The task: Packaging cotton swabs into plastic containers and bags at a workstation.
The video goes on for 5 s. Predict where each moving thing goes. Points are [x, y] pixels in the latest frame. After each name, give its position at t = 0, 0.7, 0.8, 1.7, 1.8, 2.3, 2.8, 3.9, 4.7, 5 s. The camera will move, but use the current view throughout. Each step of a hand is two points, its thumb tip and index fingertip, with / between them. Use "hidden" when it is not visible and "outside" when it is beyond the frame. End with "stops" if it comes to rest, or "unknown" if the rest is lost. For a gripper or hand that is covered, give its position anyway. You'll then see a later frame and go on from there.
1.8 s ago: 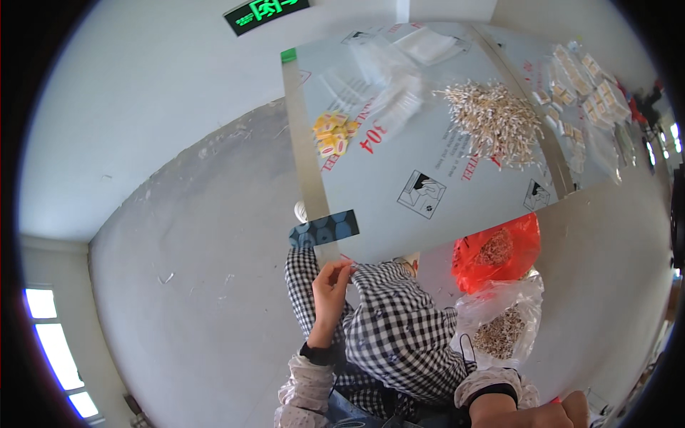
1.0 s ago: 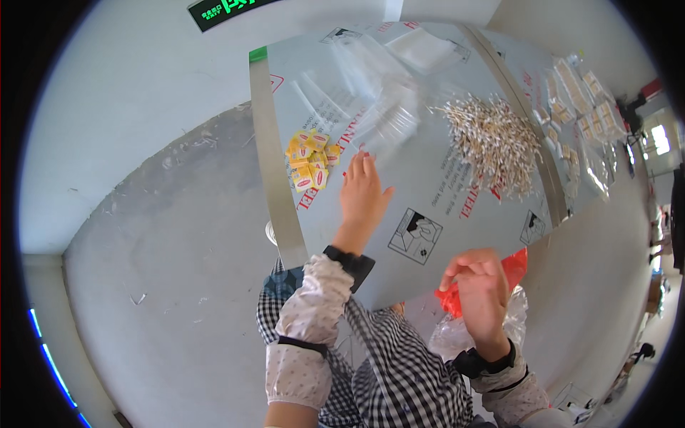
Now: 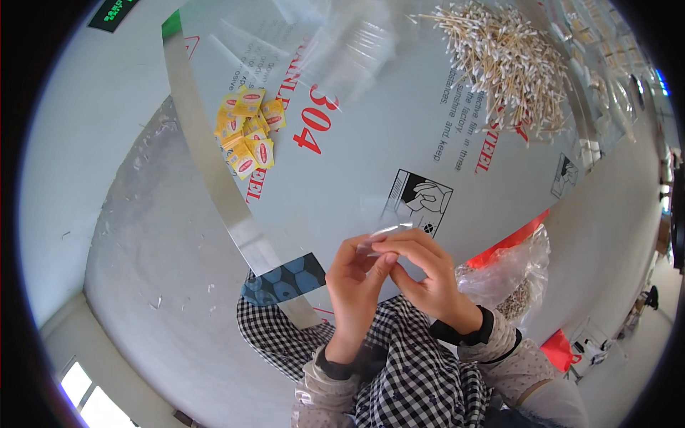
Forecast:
small clear plastic bag: [387, 228] [389, 218] [382, 221] [379, 234] [381, 235] [383, 250] [343, 289] [251, 294] [245, 307] [248, 302]
left hand: [392, 254]/[381, 235] [394, 240]/[392, 237] [397, 239]/[393, 238] [394, 247]/[387, 248] [394, 251]/[386, 252] [390, 275]/[378, 258] [363, 291]/[341, 272] [258, 293]/[245, 288] [271, 277]/[263, 264] [279, 304]/[250, 261]
right hand: [391, 261]/[381, 246] [411, 243]/[402, 228] [406, 248]/[395, 229] [400, 239]/[400, 238] [403, 235]/[403, 233] [401, 236]/[414, 235] [370, 295]/[364, 277] [409, 242]/[399, 218] [401, 250]/[392, 225] [454, 197]/[455, 170]

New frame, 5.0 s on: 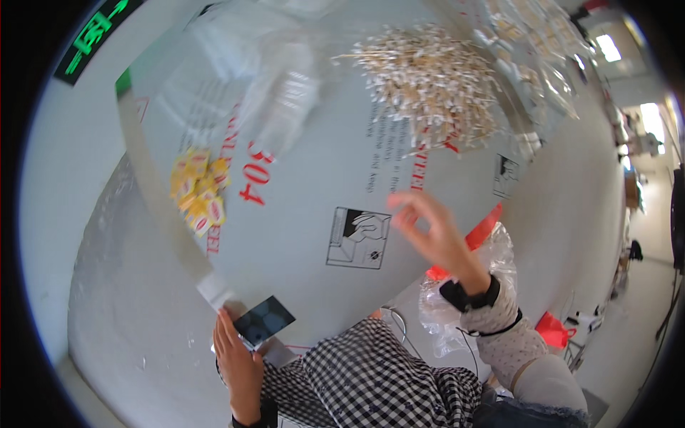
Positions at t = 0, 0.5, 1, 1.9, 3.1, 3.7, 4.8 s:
small bunch of cotton swabs: hidden [420, 79] [324, 179] [322, 207] [322, 207] [322, 207] [333, 209]
left hand: [255, 348]/[221, 311] [298, 287]/[279, 237] [312, 268]/[306, 233] [310, 276]/[307, 248] [335, 265]/[325, 244] [333, 268]/[331, 259] [339, 236]/[330, 199]
right hand: [396, 223]/[392, 199] [405, 104]/[418, 71] [342, 219]/[327, 193] [446, 163]/[445, 159] [359, 250]/[362, 243] [379, 263]/[365, 242] [384, 235]/[380, 227]

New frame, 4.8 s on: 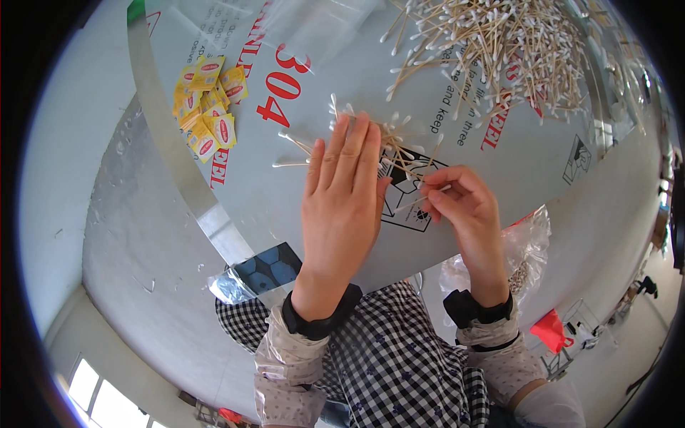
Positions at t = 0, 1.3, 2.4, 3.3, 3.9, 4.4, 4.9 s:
small bunch of cotton swabs: [377, 144] [355, 174] [355, 174] [355, 174] [344, 182] [357, 178] [345, 188]
left hand: [378, 179]/[375, 131] [329, 239]/[321, 216] [354, 245]/[359, 232] [324, 250]/[330, 237] [311, 209]/[321, 159] [328, 213]/[329, 201] [342, 212]/[342, 201]
right hand: [435, 190]/[432, 179] [476, 201]/[470, 190] [497, 190]/[488, 181] [516, 237]/[524, 217] [387, 195]/[367, 142] [408, 159]/[400, 145] [375, 172]/[363, 169]

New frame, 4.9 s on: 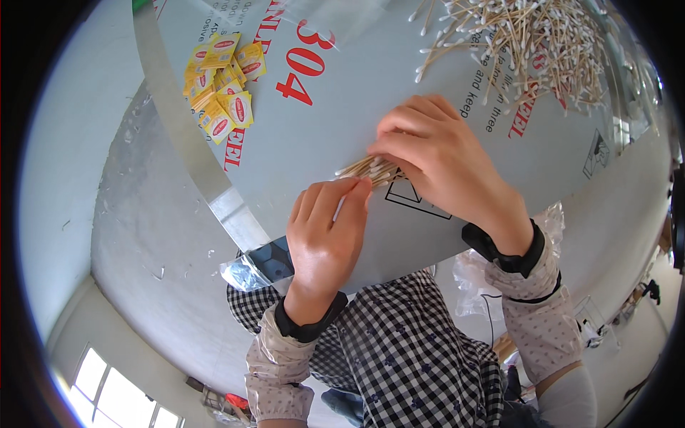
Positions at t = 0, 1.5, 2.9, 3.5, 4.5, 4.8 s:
small bunch of cotton swabs: [369, 171] [387, 168] [373, 172] [375, 170] [359, 181] [360, 184]
left hand: [364, 196]/[366, 184] [435, 215]/[375, 157] [448, 186]/[369, 130] [454, 206]/[366, 137] [300, 263]/[273, 184] [326, 267]/[296, 173]
right hand: [401, 155]/[389, 151] [411, 129]/[399, 122] [489, 176]/[454, 126] [482, 166]/[452, 119] [491, 200]/[447, 112] [445, 216]/[405, 120]

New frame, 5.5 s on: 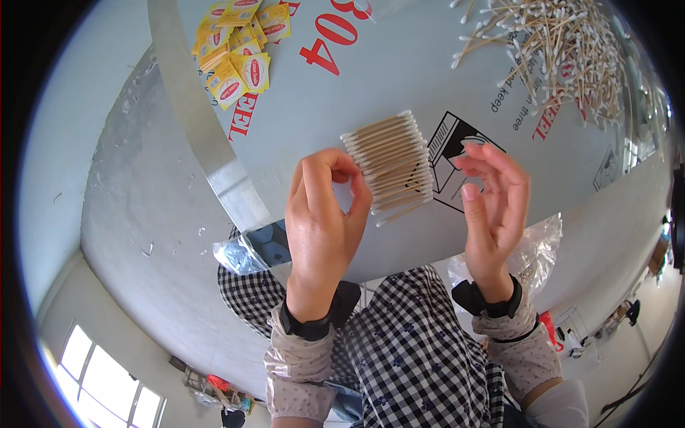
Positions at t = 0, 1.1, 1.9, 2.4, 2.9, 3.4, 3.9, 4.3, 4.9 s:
left hand: [354, 177]/[344, 161] [361, 187]/[336, 181] [376, 172]/[366, 169] [363, 172]/[348, 170] [342, 111]/[331, 106] [345, 101]/[335, 105] [337, 94]/[340, 85] [342, 133]/[336, 94] [286, 198]/[275, 114]
right hand: [464, 184]/[487, 144] [408, 179]/[384, 151] [555, 232]/[551, 221] [556, 221]/[560, 210] [513, 218]/[516, 204] [383, 107]/[370, 95] [390, 116]/[378, 107] [487, 143]/[472, 118] [524, 156]/[443, 62]

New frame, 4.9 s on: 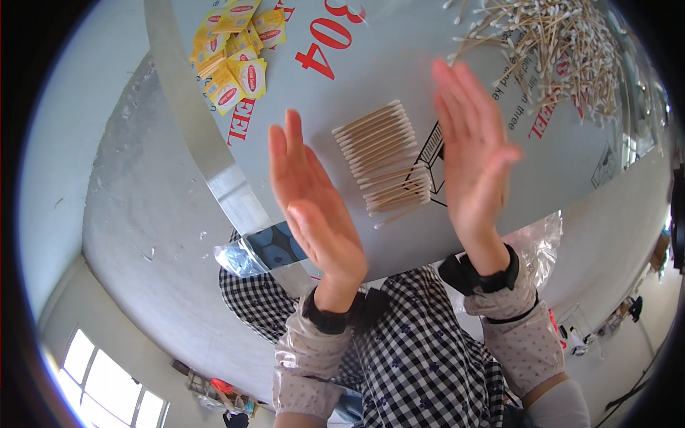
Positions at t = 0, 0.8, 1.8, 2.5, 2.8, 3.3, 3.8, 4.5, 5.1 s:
left hand: [282, 202]/[272, 119] [445, 246]/[405, 184] [355, 199]/[347, 192] [360, 195]/[349, 185] [357, 199]/[334, 196] [393, 275]/[393, 270] [386, 255]/[386, 246] [422, 242]/[391, 181] [423, 240]/[396, 181]
right hand: [516, 155]/[436, 64] [508, 243]/[478, 156] [418, 212]/[419, 206] [408, 216]/[419, 213] [412, 220]/[418, 209] [524, 246]/[512, 256] [527, 240]/[527, 231] [449, 193]/[440, 186] [444, 183]/[437, 179]

